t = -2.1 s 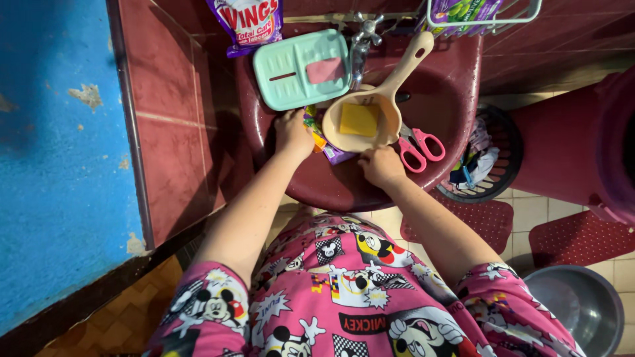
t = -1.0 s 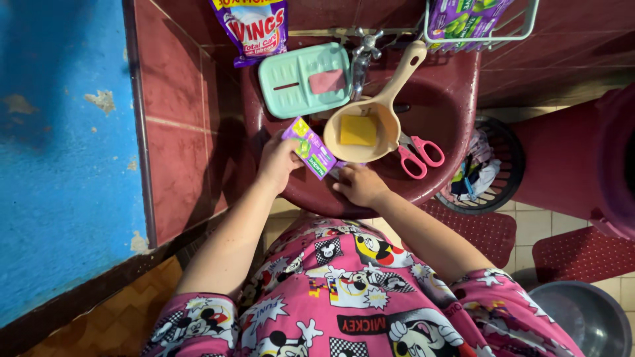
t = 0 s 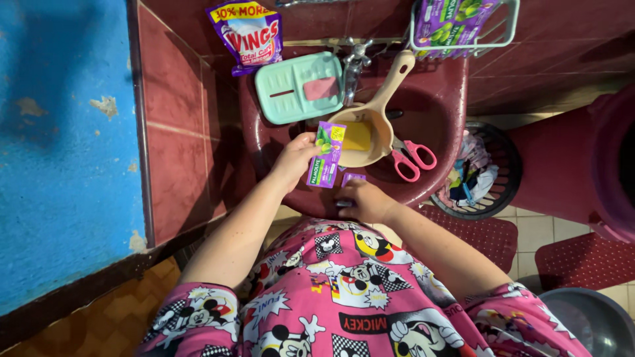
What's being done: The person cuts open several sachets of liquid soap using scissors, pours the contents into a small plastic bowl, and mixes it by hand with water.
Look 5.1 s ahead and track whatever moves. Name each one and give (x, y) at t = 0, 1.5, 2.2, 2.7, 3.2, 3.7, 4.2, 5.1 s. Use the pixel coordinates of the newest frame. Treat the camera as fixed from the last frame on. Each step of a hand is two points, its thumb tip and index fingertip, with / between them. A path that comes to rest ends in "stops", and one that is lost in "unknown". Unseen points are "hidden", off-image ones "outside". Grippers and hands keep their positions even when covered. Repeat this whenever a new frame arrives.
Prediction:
purple Palmolive sachet: (326, 155) (314, 164) hidden hidden hidden (344, 169) (350, 164) (366, 101)
purple Palmolive sachet: (353, 180) (323, 144) (322, 129) (353, 152) (347, 152) (332, 136) (390, 123) outside
yellow sponge: (357, 136) (346, 134) (337, 136) (372, 101) (359, 126) (366, 160) (362, 154) (353, 142)
left hand: (322, 147)/(327, 142) (323, 153)/(324, 134) (328, 129)/(350, 130) (348, 124)/(367, 123) (350, 109)/(368, 115) (332, 125)/(342, 122) (374, 156)/(373, 138) (382, 93)/(383, 80)
right hand: (343, 216)/(337, 198) (349, 148)/(351, 123) (330, 151)/(331, 133) (367, 100)/(365, 88) (351, 130)/(358, 106) (362, 132)/(359, 121) (417, 95)/(415, 98) outside

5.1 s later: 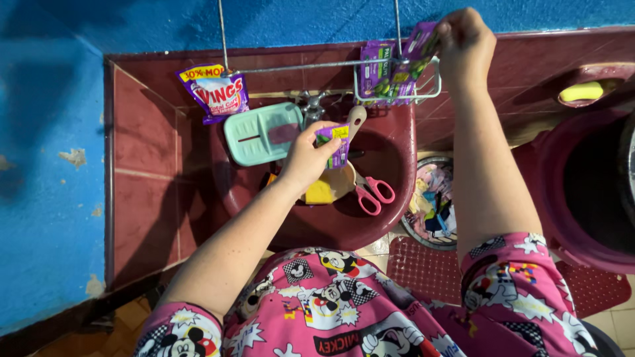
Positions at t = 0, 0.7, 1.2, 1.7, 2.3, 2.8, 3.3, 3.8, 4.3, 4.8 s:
purple Palmolive sachet: (333, 146) (363, 121) (376, 62) (374, 66) (376, 66) (380, 82) stops
purple Palmolive sachet: (415, 54) (408, 82) stops
beige plastic dipper: (332, 177) (332, 177) (332, 177) (332, 177) (332, 177) (332, 177) (318, 176) stops
orange soap box: (272, 180) (272, 180) (272, 180) hidden hidden hidden (282, 198) (278, 193) (274, 188) (274, 188)
left hand: (341, 142)/(341, 130) (369, 112)/(364, 98) (358, 61)/(352, 50) (362, 61)/(355, 59) (361, 68)/(349, 49) (304, 179)/(303, 178) (282, 196)/(280, 183) (282, 187)/(288, 178) (296, 178)/(297, 170) (305, 194)/(309, 170)
right hand: (441, 25)/(445, 28) (375, 114)/(375, 111) (395, 52)/(394, 53) (407, 63)/(405, 58) (412, 65)/(413, 56) (342, 175)/(337, 167) (316, 212)/(319, 193) (332, 210)/(329, 201) (330, 217)/(326, 202) (326, 219)/(324, 202)

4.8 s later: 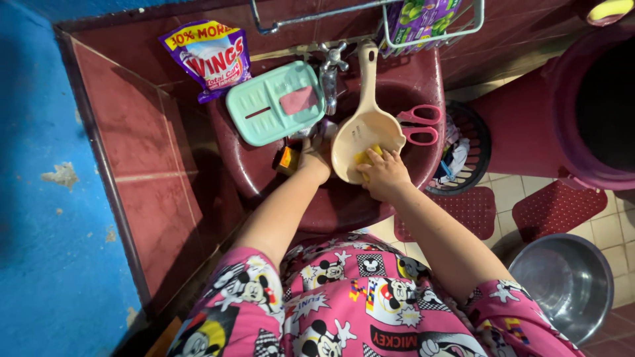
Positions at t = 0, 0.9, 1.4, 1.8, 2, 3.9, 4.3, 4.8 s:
purple Palmolive sachet: hidden (347, 194) (353, 185) (390, 137) (400, 131) (468, 18) stops
yellow sponge: (368, 156) (372, 167) (377, 177) (377, 177) (377, 177) (377, 177) (358, 170) (367, 180)
beige plastic dipper: (367, 140) (375, 150) (381, 162) (381, 162) (381, 162) (381, 162) (381, 165) hidden
orange soap box: (288, 159) (288, 159) (288, 159) (288, 159) (288, 159) (310, 161) (314, 168) (358, 178)
left hand: (333, 160)/(335, 133) (351, 217)/(334, 194) (340, 189)/(340, 185) (394, 193)/(399, 184) (388, 191)/(394, 184) (310, 170)/(303, 158) (318, 189)/(303, 156) (385, 219)/(354, 168)
right hand: (365, 186)/(359, 168) (362, 192)/(356, 172) (377, 163)/(374, 158) (417, 145)/(408, 147) (437, 134)/(428, 135) (376, 154)/(372, 146) (359, 188)/(355, 168) (368, 197)/(366, 170)

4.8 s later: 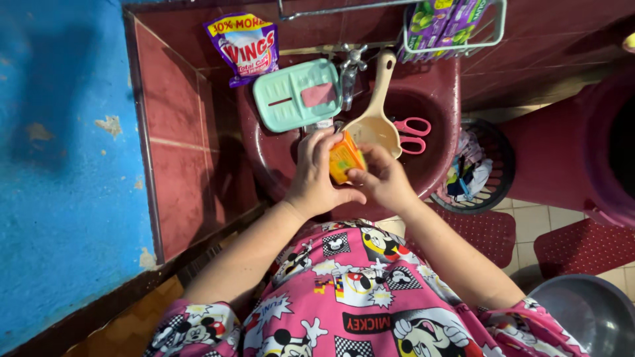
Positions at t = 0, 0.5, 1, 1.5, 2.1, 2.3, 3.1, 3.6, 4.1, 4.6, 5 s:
yellow sponge: (357, 135) (362, 115) stops
beige plastic dipper: (372, 136) (372, 136) (372, 136) (372, 136) (372, 136) (372, 136) (372, 136) (372, 136) (372, 136) (367, 105) (365, 93)
orange soap box: (346, 158) (382, 147) (394, 158) (447, 176) outside outside outside hidden hidden hidden hidden
white and red sachet: (322, 125) (322, 125) (322, 125) (322, 125) (322, 125) (322, 125) (322, 125) (322, 125) (322, 125) (326, 93) hidden
left hand: (362, 193)/(333, 136) (369, 172)/(361, 128) (375, 170)/(370, 133) (404, 178)/(410, 122) unknown
right hand: (351, 173)/(353, 149) (396, 177)/(412, 135) (408, 177)/(419, 128) (457, 198)/(499, 133) outside outside outside unknown

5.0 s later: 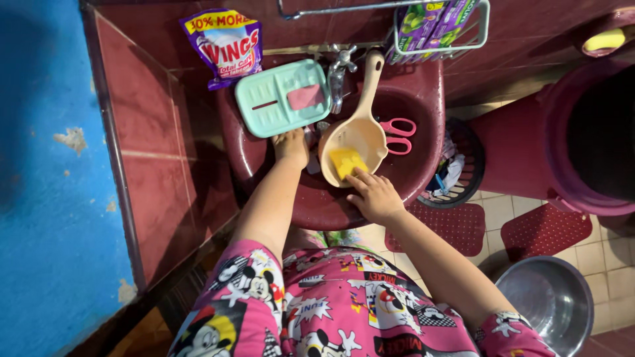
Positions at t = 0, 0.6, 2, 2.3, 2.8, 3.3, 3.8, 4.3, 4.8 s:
yellow sponge: (347, 163) (347, 163) (352, 119) (393, 85) (374, 103) (343, 140) (366, 127) (367, 125) (370, 159)
beige plastic dipper: (353, 147) (361, 143) (474, 128) stops
white and red sachet: hidden hidden hidden (363, 140) (360, 158) (318, 149) (332, 147) (349, 143) (366, 133)
left hand: (302, 139)/(299, 131) (316, 148)/(304, 140) (348, 143)/(351, 126) (354, 147)/(356, 124) (353, 121)/(366, 118) (310, 131)/(325, 132) (340, 116)/(363, 116) (352, 140)/(356, 136) (364, 153)/(362, 141)
right hand: (350, 199)/(349, 175) (352, 197)/(351, 173) (348, 132)/(348, 110) (383, 88)/(374, 90) (364, 107)/(367, 98) (335, 157)/(335, 131) (343, 138)/(350, 116) (359, 123)/(355, 122) (372, 140)/(376, 126)

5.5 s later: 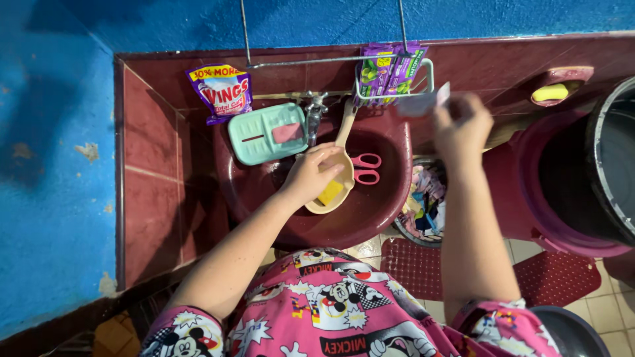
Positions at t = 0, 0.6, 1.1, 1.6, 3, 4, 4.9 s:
yellow sponge: (330, 192) (330, 192) (330, 192) (309, 180) (340, 194) hidden hidden
beige plastic dipper: (331, 179) (331, 179) (331, 179) (326, 171) (324, 169) (326, 149) (507, 173)
white and red sachet: (424, 101) (433, 56) (431, 74) stops
left hand: (341, 167)/(341, 150) (376, 128)/(376, 113) (333, 148)/(330, 136) (302, 183)/(298, 153) (295, 191)/(310, 165) (282, 173)/(299, 153) (406, 189)/(421, 161)
right hand: (435, 103)/(443, 101) (439, 46)/(449, 53) (432, 80)/(442, 83) (305, 198)/(307, 172) (354, 172)/(337, 172) (338, 169)/(338, 160) (512, 224)/(506, 227)

